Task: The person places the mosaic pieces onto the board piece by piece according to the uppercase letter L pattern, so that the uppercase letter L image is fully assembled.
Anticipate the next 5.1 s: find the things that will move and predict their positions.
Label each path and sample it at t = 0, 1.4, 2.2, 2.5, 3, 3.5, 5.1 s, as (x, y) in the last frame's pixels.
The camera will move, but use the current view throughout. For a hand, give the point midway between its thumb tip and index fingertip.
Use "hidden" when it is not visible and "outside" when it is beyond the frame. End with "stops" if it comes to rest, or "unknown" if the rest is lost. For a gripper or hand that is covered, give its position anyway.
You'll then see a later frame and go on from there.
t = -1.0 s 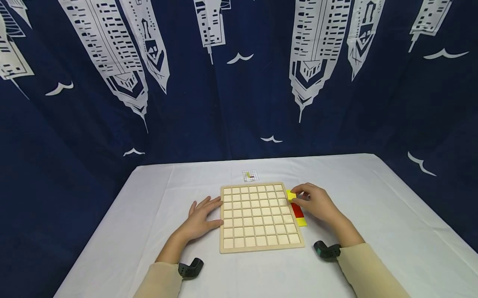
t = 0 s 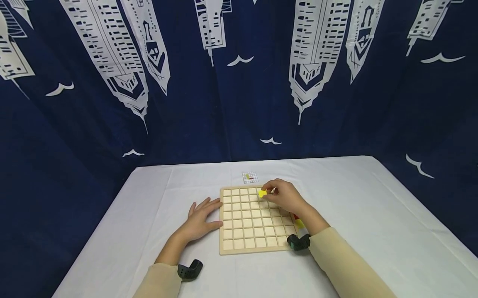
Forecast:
yellow square mosaic tile: (263, 194) (246, 198) stops
right hand: (268, 195) (252, 198) (258, 190) (271, 186) (288, 186) (295, 190) (300, 193)

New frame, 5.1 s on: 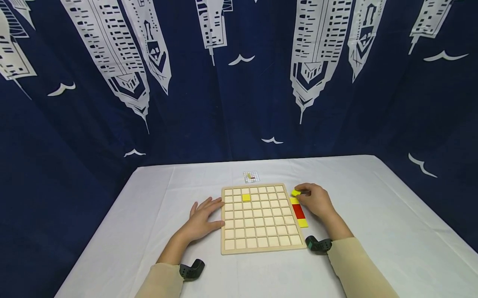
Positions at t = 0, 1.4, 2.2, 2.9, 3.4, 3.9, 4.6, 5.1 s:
yellow square mosaic tile: (296, 193) (251, 200) (248, 205) stops
right hand: (302, 193) (256, 200) (253, 205) (252, 206) (258, 203) (279, 191) (299, 193) (300, 198)

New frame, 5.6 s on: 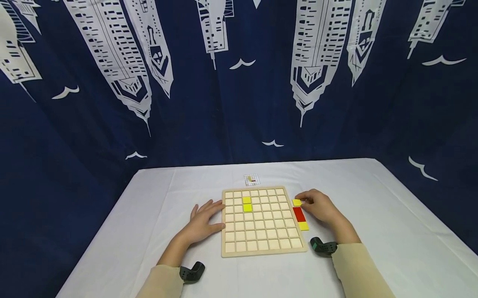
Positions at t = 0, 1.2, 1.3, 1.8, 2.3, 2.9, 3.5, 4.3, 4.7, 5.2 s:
yellow square mosaic tile: (297, 203) (287, 198) (284, 198) (274, 199) (262, 206) (252, 215) stops
right hand: (304, 202) (295, 198) (292, 198) (282, 199) (269, 206) (259, 215) (256, 217) (256, 218) (256, 218) (267, 213)

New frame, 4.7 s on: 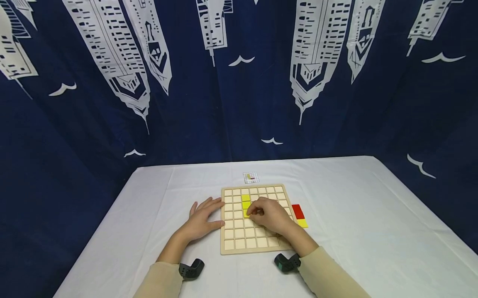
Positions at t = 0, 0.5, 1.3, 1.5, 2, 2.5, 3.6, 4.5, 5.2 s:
yellow square mosaic tile: (302, 223) (302, 223) (302, 223) (302, 223) (301, 222) (302, 222) (287, 217) (261, 221) (250, 221)
right hand: (255, 216) (266, 211) (301, 217) (305, 221) (306, 223) (306, 223) (292, 219) (266, 222) (255, 223)

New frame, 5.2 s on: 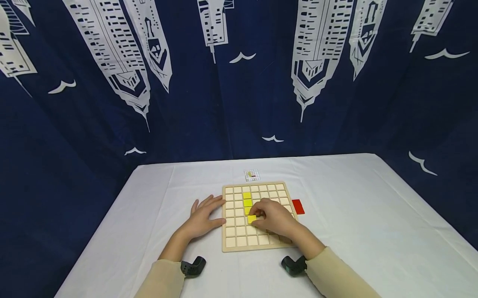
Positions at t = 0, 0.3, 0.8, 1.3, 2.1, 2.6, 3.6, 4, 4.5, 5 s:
red square mosaic tile: (297, 203) (297, 203) (297, 203) (297, 203) (296, 203) (296, 203) (301, 202) (300, 200) (292, 200) (277, 203)
right hand: (257, 221) (255, 220) (256, 221) (264, 211) (293, 197) (301, 201) (306, 202) (305, 200) (296, 200) (281, 205)

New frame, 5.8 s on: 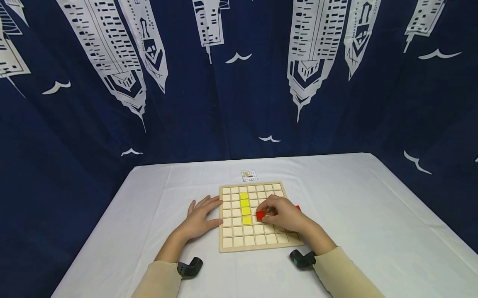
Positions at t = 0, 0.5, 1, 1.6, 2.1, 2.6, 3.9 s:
right hand: (264, 217) (262, 220) (261, 219) (272, 207) (288, 200) (297, 205) (297, 208)

